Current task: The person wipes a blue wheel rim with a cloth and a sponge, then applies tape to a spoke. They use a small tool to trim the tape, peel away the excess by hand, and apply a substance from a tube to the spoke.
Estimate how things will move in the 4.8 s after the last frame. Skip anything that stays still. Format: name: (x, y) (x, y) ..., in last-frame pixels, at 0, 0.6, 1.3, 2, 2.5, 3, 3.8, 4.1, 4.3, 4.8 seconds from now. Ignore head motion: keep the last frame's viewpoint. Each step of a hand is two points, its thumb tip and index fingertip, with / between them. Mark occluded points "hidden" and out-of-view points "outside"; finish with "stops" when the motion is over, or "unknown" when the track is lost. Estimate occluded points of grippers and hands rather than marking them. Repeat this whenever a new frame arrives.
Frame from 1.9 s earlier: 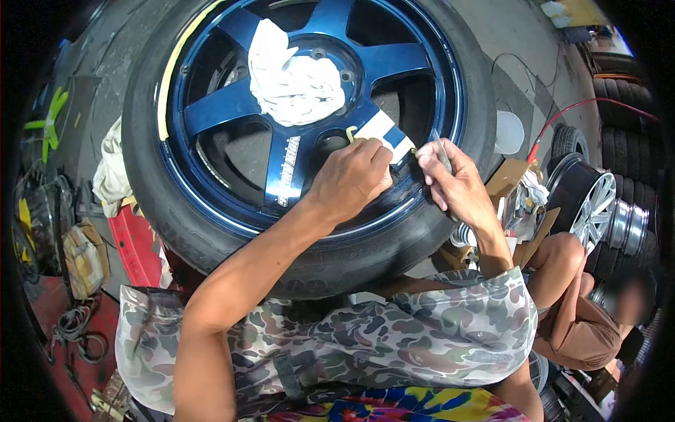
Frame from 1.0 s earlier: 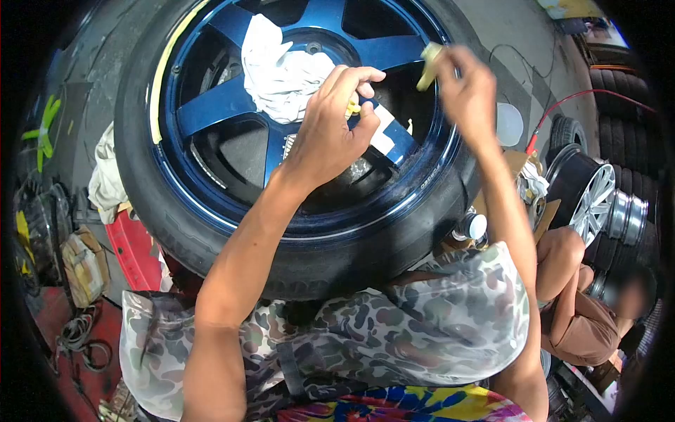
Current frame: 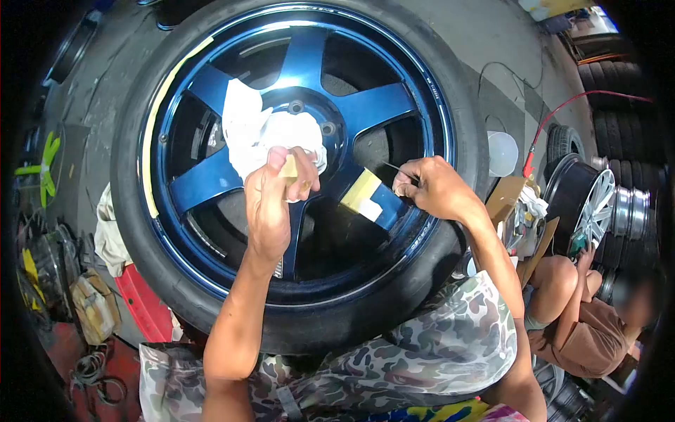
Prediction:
slim metal craft knife: (406, 174) (400, 143) (419, 141) (385, 151) (403, 140) (410, 187) (411, 144) (421, 146) (423, 153) (445, 126)
crumpled wad of yellow masking tape: (289, 169) (313, 180) (298, 176) (292, 177) (284, 172) (296, 171) (329, 215) (322, 201) (339, 188) (433, 98)
wide strip of yellow masking tape: (359, 188) (359, 188) (359, 188) (359, 188) (359, 188) (359, 188) (359, 188) (358, 183) (367, 173) hidden
left hand: (278, 152)/(297, 190) (346, 172)/(345, 160) (331, 157)/(331, 152) (296, 153)/(308, 148) (311, 143)/(321, 163) (326, 150)/(331, 167) (344, 204)/(338, 210) (340, 186)/(341, 199) (357, 164)/(356, 180) (451, 100)/(442, 114)
right hand: (404, 185)/(401, 185) (362, 160)/(376, 168) (382, 158)/(384, 161) (359, 169)/(374, 168) (391, 149)/(397, 158) (373, 163)/(377, 179) (387, 150)/(391, 163) (396, 154)/(397, 165) (392, 163)/(391, 165) (427, 125)/(414, 140)

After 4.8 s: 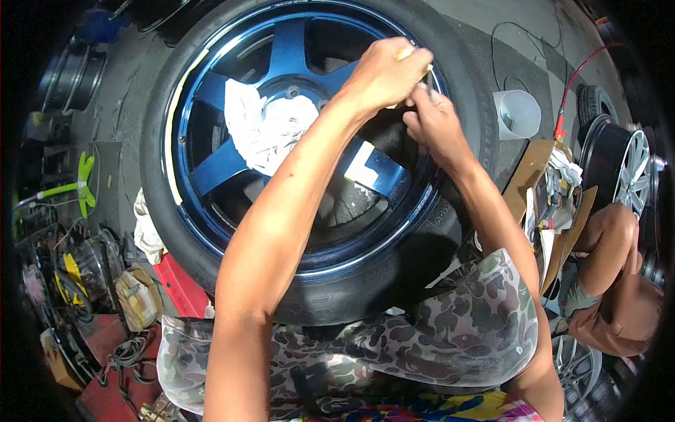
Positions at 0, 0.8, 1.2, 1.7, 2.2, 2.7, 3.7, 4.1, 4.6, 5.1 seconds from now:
slim metal craft knife: (429, 82) (389, 160) (368, 199) (366, 193) (365, 193) (400, 215) (362, 188) (359, 187) (386, 213) (497, 241)
crumpled wad of yellow masking tape: (406, 56) (332, 195) (337, 203) (339, 202) (338, 203) (342, 190) (336, 196) (339, 198) (339, 194) (341, 187)
left hand: (425, 53)/(421, 70) (344, 186)/(345, 188) (342, 190)/(343, 182) (343, 192)/(346, 180) (341, 193)/(343, 181) (349, 183)/(341, 177) (342, 187)/(341, 178) (347, 190)/(347, 179) (347, 183)/(344, 178) (347, 180)/(338, 178)
right hand: (410, 84)/(400, 101) (391, 162)/(377, 154) (371, 211)/(375, 198) (365, 197)/(374, 194) (357, 189)/(366, 191) (372, 187)/(375, 190) (369, 191)/(379, 188) (365, 191)/(371, 187) (357, 186)/(366, 184) (489, 219)/(492, 221)

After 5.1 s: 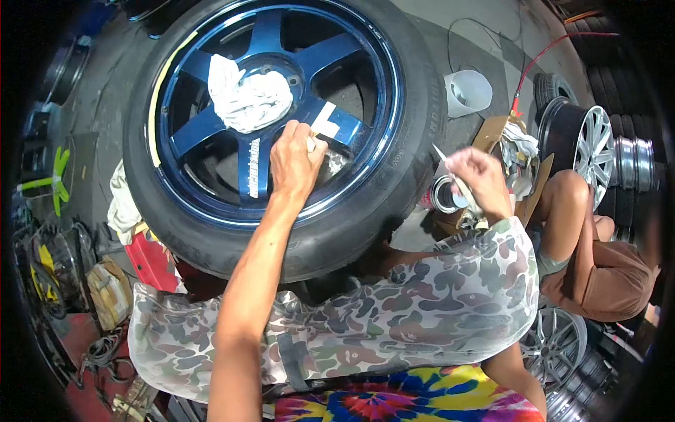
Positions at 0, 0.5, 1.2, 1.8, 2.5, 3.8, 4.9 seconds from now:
crumpled wad of yellow masking tape: (311, 143) (289, 138) (311, 93) (327, 67) (385, 228) (376, 248) hidden
short strip of pale masking tape: (323, 118) (321, 117) (337, 94) hidden hidden hidden hidden
small purple tube: hidden hidden hidden hidden (406, 219) (389, 220) (385, 114)
left hand: (316, 138)/(308, 135) (308, 133)/(297, 132) (341, 76)/(336, 84) (349, 80)/(343, 66) (398, 226)/(384, 222) (387, 249)/(396, 230) (354, 158)/(335, 131)
right hand: (447, 160)/(450, 164) (408, 226)/(412, 220) (403, 202)/(411, 199) (404, 209)/(411, 204) (425, 216)/(432, 210) (517, 218)/(522, 212) (372, 113)/(368, 99)

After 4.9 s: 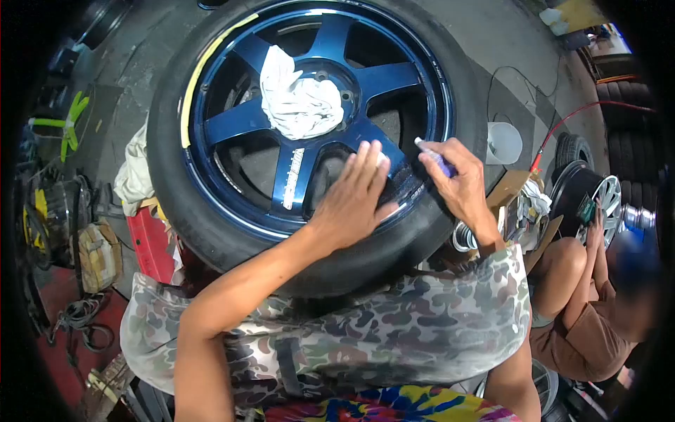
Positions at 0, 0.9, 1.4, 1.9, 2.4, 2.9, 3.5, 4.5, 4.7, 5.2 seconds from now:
small purple tube: (438, 160) (392, 168) (393, 171) hidden hidden hidden (418, 147) (423, 171) (423, 171) (406, 177)
left hand: (395, 194)/(383, 162) (248, 81)/(239, 96) (249, 81)/(237, 94) (251, 81)/(238, 93) (254, 82)/(238, 92) (252, 82)/(237, 93) (251, 84)/(238, 94) (376, 187)/(371, 150) (381, 194)/(377, 154) (376, 173)/(364, 153)
right hand: (425, 156)/(425, 141) (392, 173)/(385, 159) (395, 174)/(388, 160) (388, 169)/(382, 156) (386, 169)/(378, 154) (382, 175)/(374, 162) (421, 149)/(415, 137) (408, 164)/(409, 147) (410, 164)/(408, 147) (402, 176)/(397, 158)

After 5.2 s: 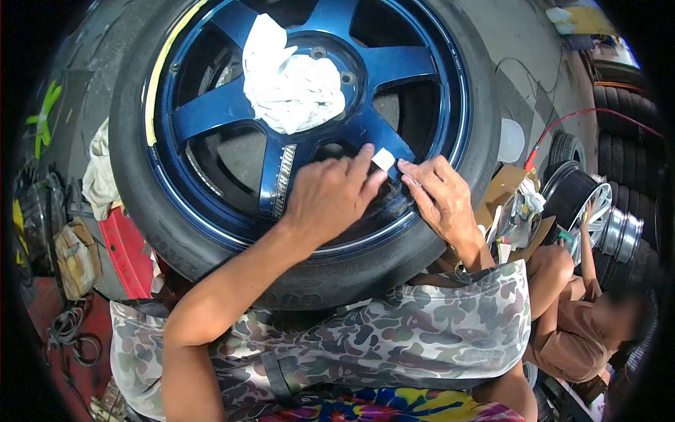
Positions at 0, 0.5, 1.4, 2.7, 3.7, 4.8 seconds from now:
small purple tube: (415, 181) (397, 183) stops
left hand: (381, 175)/(367, 150) (235, 73)/(229, 74) (227, 71)/(213, 79) stops
right hand: (409, 179)/(406, 159) (397, 187)/(392, 169) (398, 186)/(392, 166) stops

